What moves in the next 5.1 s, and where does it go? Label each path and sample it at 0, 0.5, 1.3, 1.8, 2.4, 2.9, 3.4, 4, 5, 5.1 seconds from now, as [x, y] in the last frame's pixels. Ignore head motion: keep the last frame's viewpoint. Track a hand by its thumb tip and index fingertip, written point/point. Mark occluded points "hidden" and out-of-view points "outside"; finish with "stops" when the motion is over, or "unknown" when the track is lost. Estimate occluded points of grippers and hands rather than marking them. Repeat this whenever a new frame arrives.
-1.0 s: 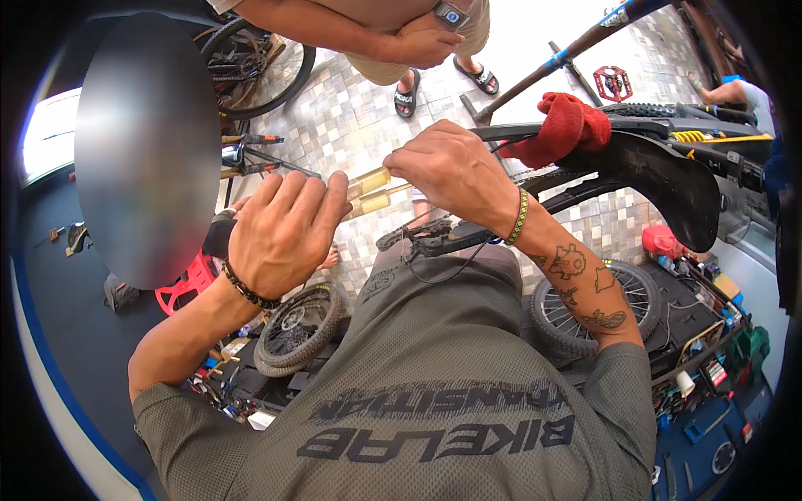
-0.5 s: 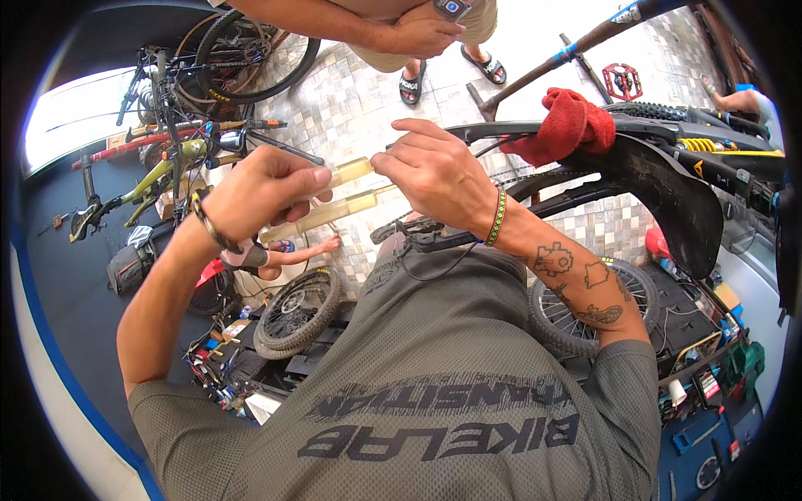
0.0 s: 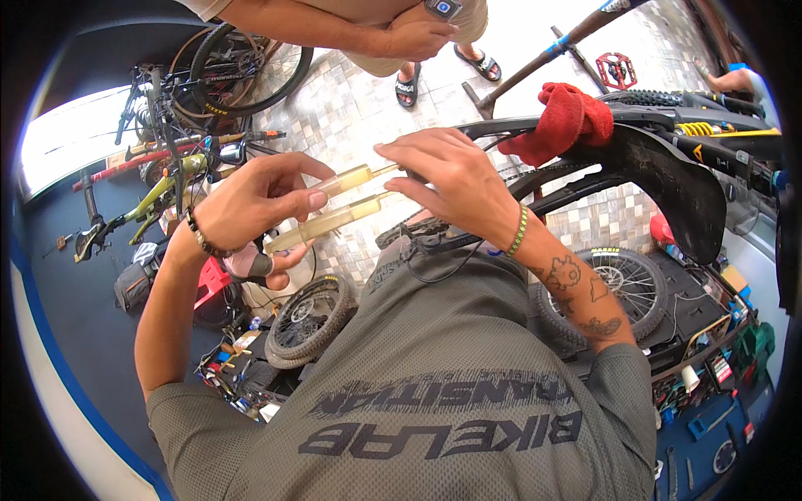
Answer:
syringe with yellowish fluid: [323, 189] [308, 212] [315, 175] [320, 176] [317, 171] [319, 168] [319, 168] [319, 169] [327, 191] [325, 191]
syringe with yellowish fluid: [321, 225] [321, 225] [334, 213] [331, 209] [333, 204] [333, 207] [334, 206] [333, 206] [348, 211] [347, 208]
left hand: [322, 199]/[324, 188] [259, 255]/[307, 194] [244, 220]/[313, 141] [248, 220]/[325, 131] [242, 209]/[317, 129] [241, 204]/[316, 130] [243, 204]/[316, 131] [243, 203]/[314, 132] [276, 225]/[330, 174] [275, 223]/[328, 174]
right hand: [401, 180]/[391, 153] [427, 231]/[439, 203] [264, 249]/[316, 214] [259, 227]/[329, 214] [256, 222]/[319, 211] [255, 226]/[316, 215] [255, 227]/[315, 212] [256, 227]/[314, 212] [281, 226]/[334, 207] [282, 224]/[332, 204]

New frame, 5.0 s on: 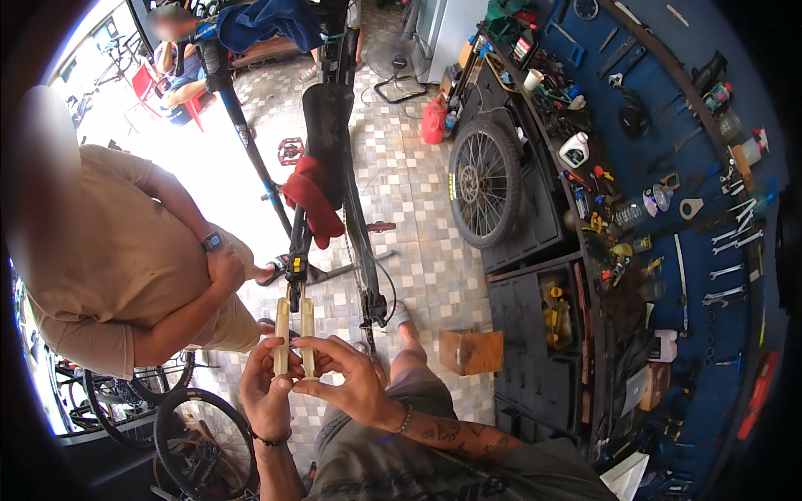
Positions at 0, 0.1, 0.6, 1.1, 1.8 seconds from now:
syringe with yellowish fluid: [282, 336] [282, 337] [281, 332] [279, 349] [274, 378]
syringe with yellowish fluid: [308, 337] [307, 338] [305, 338] [296, 349] [291, 378]
left hand: [286, 379]/[278, 339] [285, 380]/[277, 340] [273, 361]/[281, 344] [251, 372]/[262, 356] [243, 406]/[275, 389]
right hand: [298, 389]/[297, 339] [297, 389]/[296, 341] [305, 389]/[298, 338] [399, 343]/[349, 321] [435, 92]/[423, 97]

